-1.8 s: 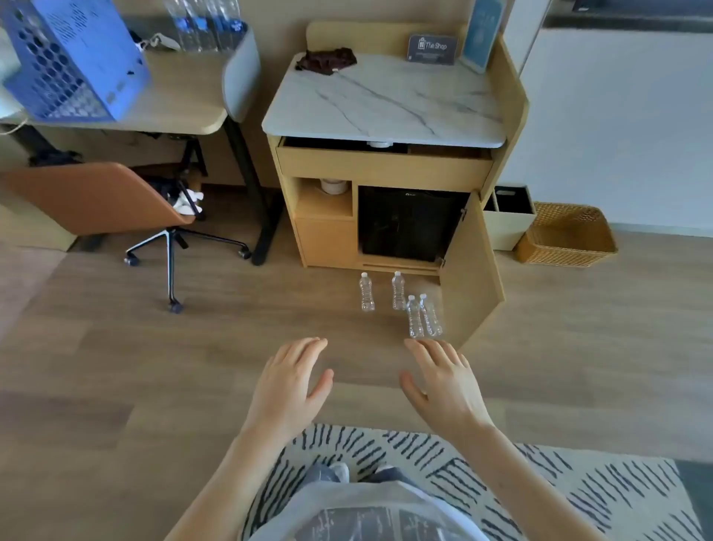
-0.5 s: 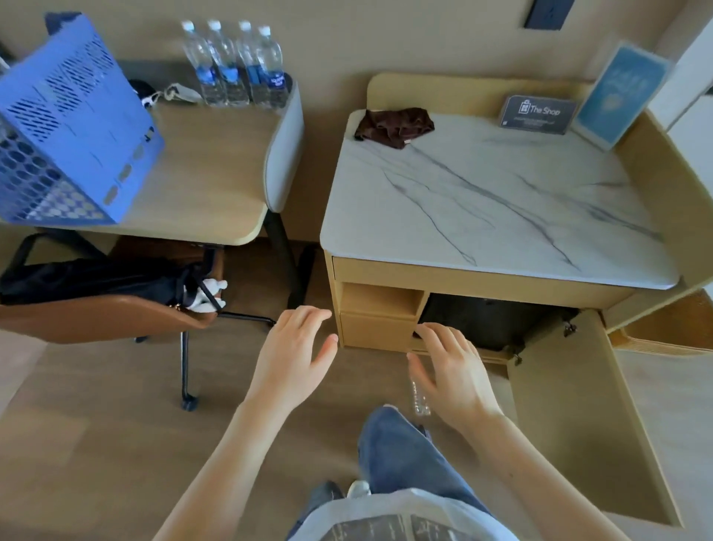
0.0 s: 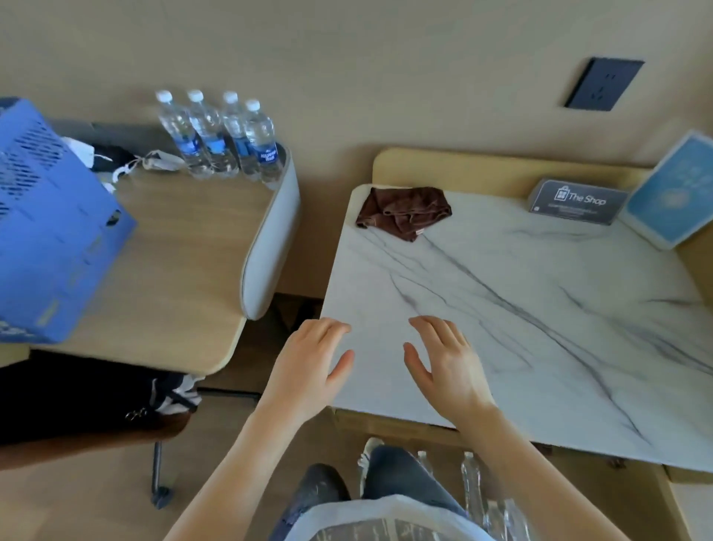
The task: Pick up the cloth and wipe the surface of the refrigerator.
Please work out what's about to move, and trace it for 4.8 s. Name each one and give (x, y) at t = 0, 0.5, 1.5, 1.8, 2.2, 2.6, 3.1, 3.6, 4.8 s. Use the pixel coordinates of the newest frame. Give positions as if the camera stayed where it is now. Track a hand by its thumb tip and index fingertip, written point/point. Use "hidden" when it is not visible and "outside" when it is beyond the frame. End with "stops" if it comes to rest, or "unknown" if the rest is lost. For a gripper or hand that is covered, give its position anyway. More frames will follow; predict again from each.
dark brown cloth: (403, 211) (403, 211) (395, 215) (395, 223) (394, 239) (403, 243) (407, 271) (334, 456) outside
left hand: (349, 348)/(348, 329) (351, 279)/(352, 263) (389, 208)/(387, 206) (381, 218)/(382, 214) (370, 228)/(371, 222) (361, 239)/(363, 233) (343, 273)/(348, 265) (272, 439)/(287, 422) outside
right hand: (410, 344)/(414, 326) (406, 286)/(411, 272) (407, 198)/(414, 186) (402, 210)/(407, 195) (407, 246)/(408, 222) (405, 253)/(415, 220) (404, 276)/(423, 236) (328, 454)/(367, 419) outside

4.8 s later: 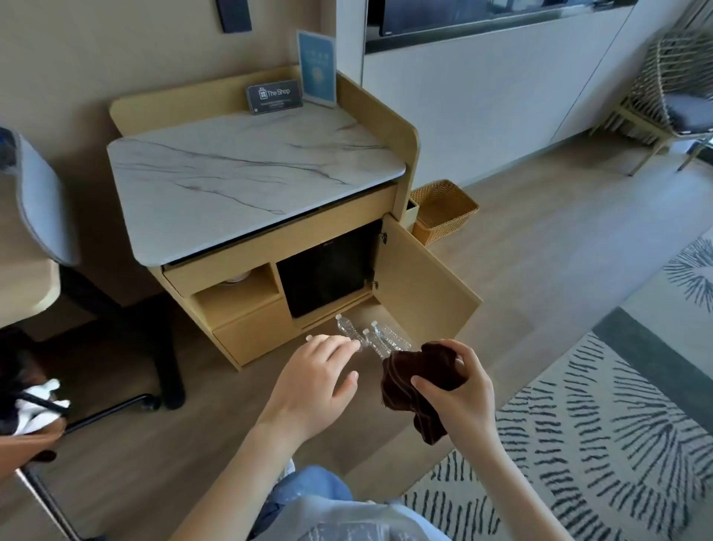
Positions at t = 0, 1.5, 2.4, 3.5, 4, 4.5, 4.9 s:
dark brown cloth: (421, 384) (390, 232) (342, 299) (326, 259) (317, 266) (324, 258) (319, 266)
left hand: (351, 373)/(355, 347) (363, 258)/(355, 251) (324, 318)/(322, 309) (299, 264)/(296, 252) (294, 266)/(292, 254) stops
right hand: (414, 386)/(435, 349) (387, 237)/(389, 213) (338, 301)/(340, 287) (326, 251)/(341, 239) (313, 256)/(323, 252) (325, 249)/(335, 240) (307, 261)/(319, 251)

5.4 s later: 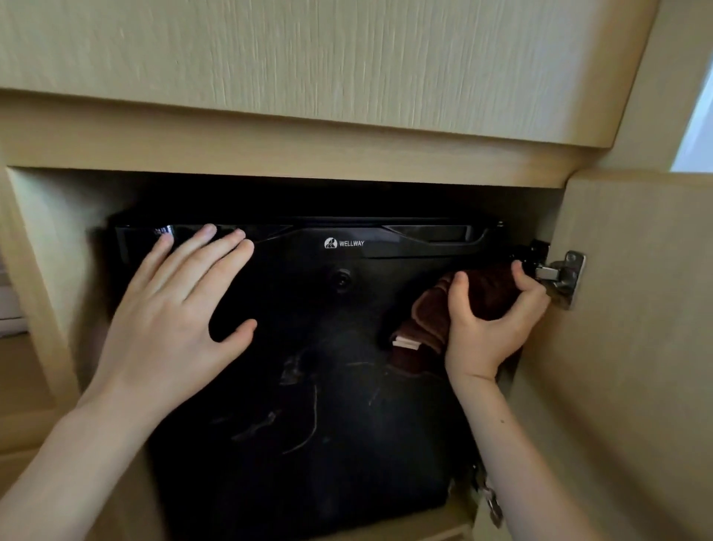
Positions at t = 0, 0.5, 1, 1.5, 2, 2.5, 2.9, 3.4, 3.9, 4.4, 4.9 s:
dark brown cloth: (462, 312) (310, 345) (435, 311) (290, 388) (287, 330) (276, 377) (265, 405) (234, 347) (241, 319) (226, 353) (220, 380)
left hand: (250, 315)/(245, 241) (243, 319)/(238, 239) (246, 311)/(240, 238) (213, 326)/(206, 257) (184, 328)/(180, 270) (184, 327)/(180, 269) (183, 326)/(180, 269) (113, 316)/(114, 257) (116, 319)/(118, 258) (124, 328)/(124, 264) (123, 362)/(106, 277)
right hand: (464, 274)/(507, 269) (287, 306)/(329, 275) (439, 270)/(478, 261) (255, 357)/(284, 321) (271, 281)/(314, 255) (245, 336)/(266, 297) (212, 385)/(218, 345) (213, 297)/(252, 270) (231, 264)/(268, 244) (195, 304)/(225, 272) (168, 350)/(181, 309)

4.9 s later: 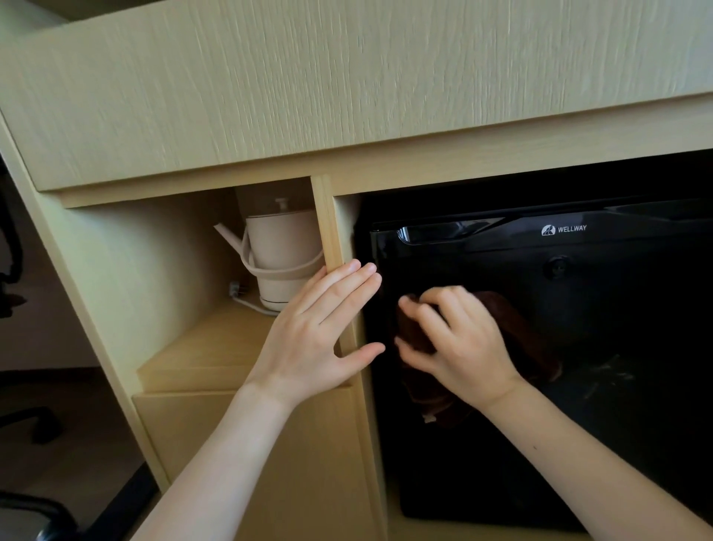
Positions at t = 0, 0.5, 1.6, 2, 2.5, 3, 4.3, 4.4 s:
dark brown cloth: (446, 355) (438, 357) (652, 328) (582, 357) (526, 396) (492, 416) (466, 395) (451, 419)
left hand: (380, 333)/(373, 269) (382, 321)/(377, 268) (425, 307)/(439, 242) (419, 307)/(433, 244) (409, 315)/(412, 266) (402, 327)/(411, 267) (398, 324)/(399, 273) (399, 323)/(400, 273)
right hand: (402, 327)/(410, 295) (391, 331)/(397, 300) (678, 284)/outside (565, 314)/(610, 294) (472, 364)/(489, 335) (437, 392)/(447, 362) (434, 362)/(459, 338) (422, 388)/(446, 367)

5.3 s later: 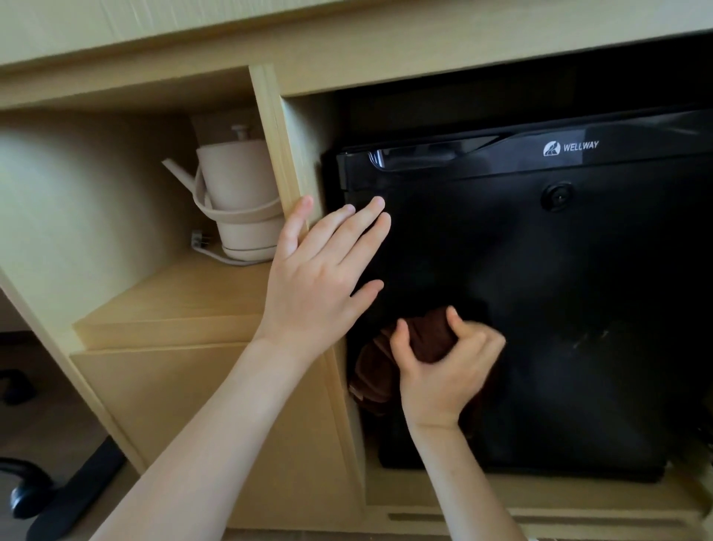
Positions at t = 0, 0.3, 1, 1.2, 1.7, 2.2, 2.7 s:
dark brown cloth: (410, 355) (425, 337) (502, 341) (506, 378) (505, 380) (556, 322) (536, 353)
left hand: (372, 270)/(376, 207) (377, 269)/(381, 205) (434, 272)/(440, 204) stops
right hand: (404, 320)/(450, 315) (430, 290)/(476, 288) (512, 301)/(563, 304) (532, 338)/(571, 348) (532, 340)/(581, 364) (606, 289)/(648, 294) (541, 320)/(597, 318)

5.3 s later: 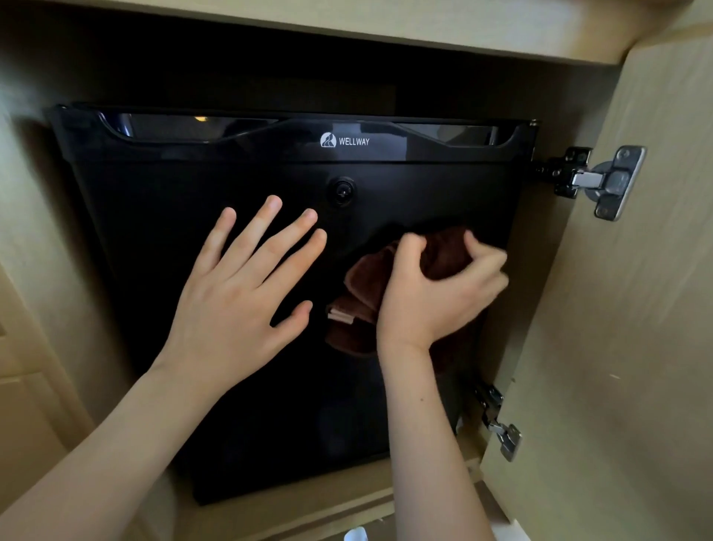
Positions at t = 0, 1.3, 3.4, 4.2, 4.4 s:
dark brown cloth: (403, 284) (440, 282) (320, 386) (264, 470) (234, 459)
left hand: (301, 287)/(312, 224) (331, 289)/(347, 223) (263, 339)/(280, 287) (238, 346)/(262, 290) (228, 348)/(249, 281)
right hand: (421, 237)/(458, 238) (466, 239)/(501, 231) (348, 349)/(380, 353) (279, 429)/(317, 428) (258, 412)/(295, 408)

